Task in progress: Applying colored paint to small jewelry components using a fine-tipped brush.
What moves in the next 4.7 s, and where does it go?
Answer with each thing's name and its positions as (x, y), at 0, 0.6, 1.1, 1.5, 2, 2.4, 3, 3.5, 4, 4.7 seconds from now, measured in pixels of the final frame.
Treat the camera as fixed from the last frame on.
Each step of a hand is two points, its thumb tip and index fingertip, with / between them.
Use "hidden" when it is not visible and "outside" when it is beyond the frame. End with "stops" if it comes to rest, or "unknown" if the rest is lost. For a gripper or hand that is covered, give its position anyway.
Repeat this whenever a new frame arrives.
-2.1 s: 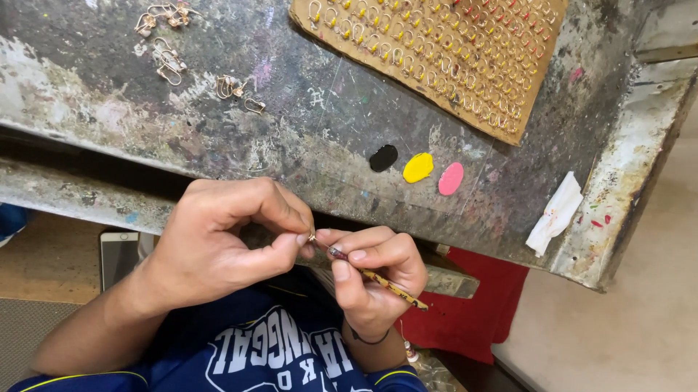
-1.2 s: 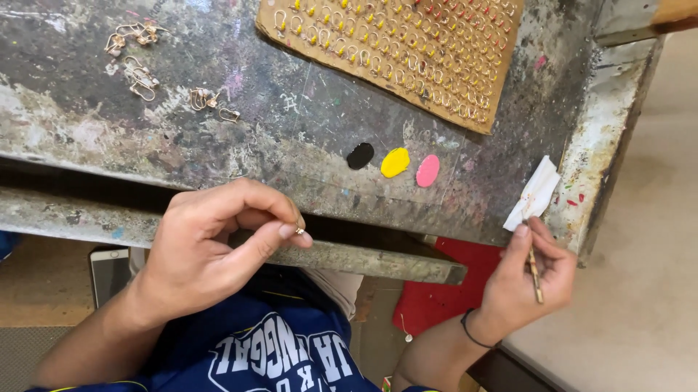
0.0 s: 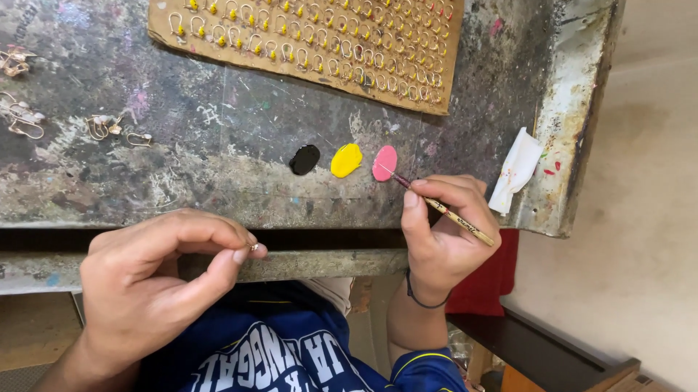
fine-tipped brush with patterned yellow handle: (442, 208) (441, 209) (442, 212) (446, 214) (384, 288) (333, 275) stops
right hand: (413, 187)/(417, 189) (411, 187)/(418, 191) (412, 191)/(418, 192) (420, 196)/(426, 196) (362, 276)/(366, 266) (292, 263)/(314, 264) stops

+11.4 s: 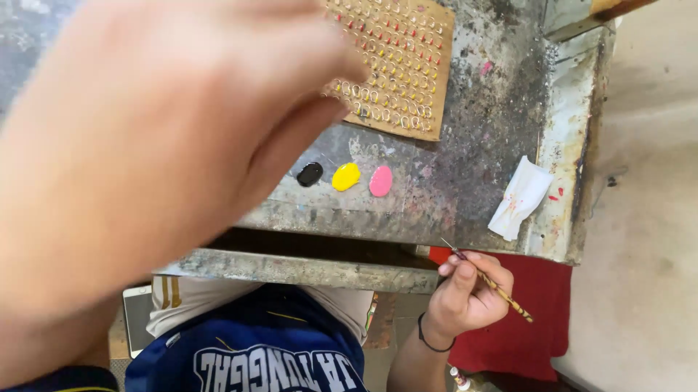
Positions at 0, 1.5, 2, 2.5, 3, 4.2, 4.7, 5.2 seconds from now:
fine-tipped brush with patterned yellow handle: (490, 282) (487, 282) (437, 268) (376, 206) (376, 204) (301, 288) stops
small gold earring: hidden hidden hidden (246, 269) (240, 254) (232, 261) stops
left hand: (185, 79)/(184, 86) (211, 170)/(220, 166) (220, 199)/(231, 193) (243, 277)/(241, 274) (232, 253)/(234, 258) (226, 257)/(214, 264) stops
right hand: (469, 263)/(473, 261) (470, 260)/(473, 261) (407, 243)/(419, 242) (351, 187)/(348, 193) (351, 186)/(351, 188) (258, 279)/(277, 277) stops

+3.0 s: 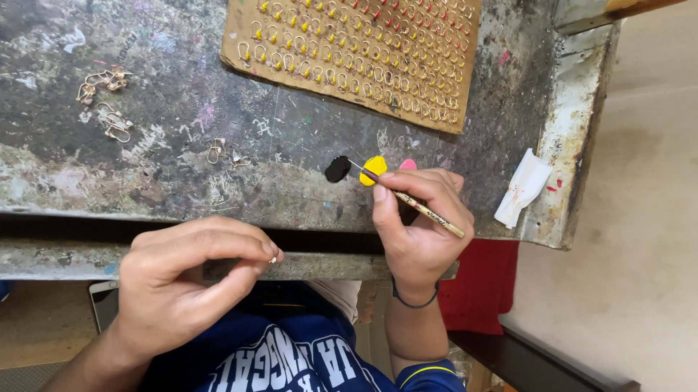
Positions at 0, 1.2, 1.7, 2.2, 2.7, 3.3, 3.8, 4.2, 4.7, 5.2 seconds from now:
fine-tipped brush with patterned yellow handle: (411, 201) (337, 290) (336, 289) (335, 289) (335, 289) (335, 289) (336, 287) (432, 234) (407, 204) (429, 235)
small gold earring: (273, 259) (261, 266) stops
left hand: (263, 258)/(266, 263) (252, 261)/(243, 271) (250, 258)/(246, 271) (251, 259)/(245, 272) (251, 259)/(245, 272) (251, 259)/(245, 270) (250, 258)/(246, 271) (253, 263)/(242, 271) (250, 263)/(237, 271) (245, 263)/(232, 269)
right hand: (382, 181)/(384, 184) (289, 283)/(310, 280) (287, 282)/(308, 279) (287, 279)/(307, 278) (287, 279)/(307, 278) (288, 280)/(307, 277) (290, 280)/(308, 275) (392, 198)/(395, 201) (372, 175)/(372, 179) (392, 202)/(400, 201)

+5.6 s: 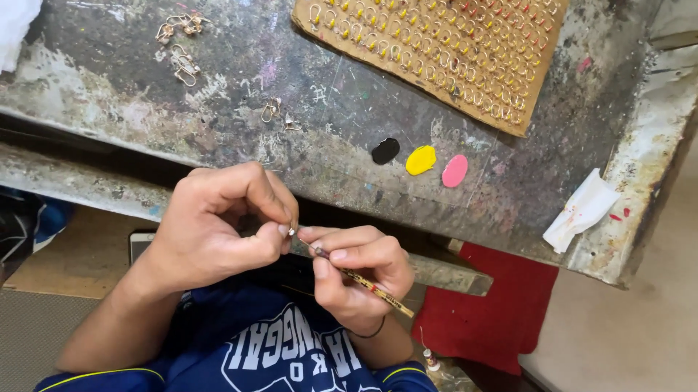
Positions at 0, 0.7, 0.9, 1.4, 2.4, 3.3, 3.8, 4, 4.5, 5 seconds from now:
fine-tipped brush with patterned yellow handle: (363, 282) (359, 271) (359, 271) (358, 271) (358, 272) (566, 256) (490, 216) (486, 205) (484, 204) (383, 271)
small gold earring: (291, 231) (290, 230) (291, 231) (291, 231) (289, 232) (321, 212) (319, 208) (320, 208) (319, 210) (313, 214)
left hand: (282, 229)/(270, 230) (278, 228)/(270, 228) (279, 227)/(270, 229) (279, 227)/(270, 229) (277, 227)/(268, 229) (310, 207)/(315, 220) (308, 204)/(313, 202) (310, 203)/(312, 216) (311, 206)/(309, 215) (303, 214)/(298, 217)
right hand: (317, 259)/(339, 260) (311, 251)/(333, 252) (310, 251)/(331, 252) (310, 252)/(331, 252) (310, 251)/(331, 252) (563, 232)/(566, 231) (463, 188)/(467, 191) (461, 179)/(465, 180) (457, 178)/(465, 179) (350, 247)/(370, 253)

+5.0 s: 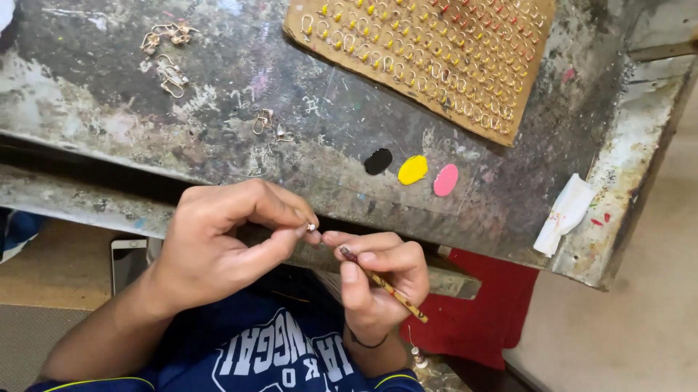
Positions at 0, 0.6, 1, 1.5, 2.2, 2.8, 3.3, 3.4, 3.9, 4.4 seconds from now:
fine-tipped brush with patterned yellow handle: (381, 282) (373, 271) (371, 270) (371, 270) (373, 270) (369, 269) (559, 275) (561, 268) (557, 280) (499, 232)
left hand: (300, 226)/(295, 230) (300, 225)/(296, 230) (301, 225)/(295, 229) (301, 226)/(295, 230) (301, 226)/(297, 234) (300, 226)/(295, 236) (303, 229)/(296, 236) (308, 230)/(300, 236) (299, 227)/(297, 231) (309, 225)/(309, 238)
right hand: (347, 258)/(367, 264) (337, 249)/(357, 256) (336, 248)/(356, 254) (337, 249)/(357, 254) (338, 249)/(356, 255) (335, 247)/(354, 254) (558, 240)/(562, 256) (561, 234)/(565, 244) (544, 250)/(547, 249) (474, 210)/(475, 212)

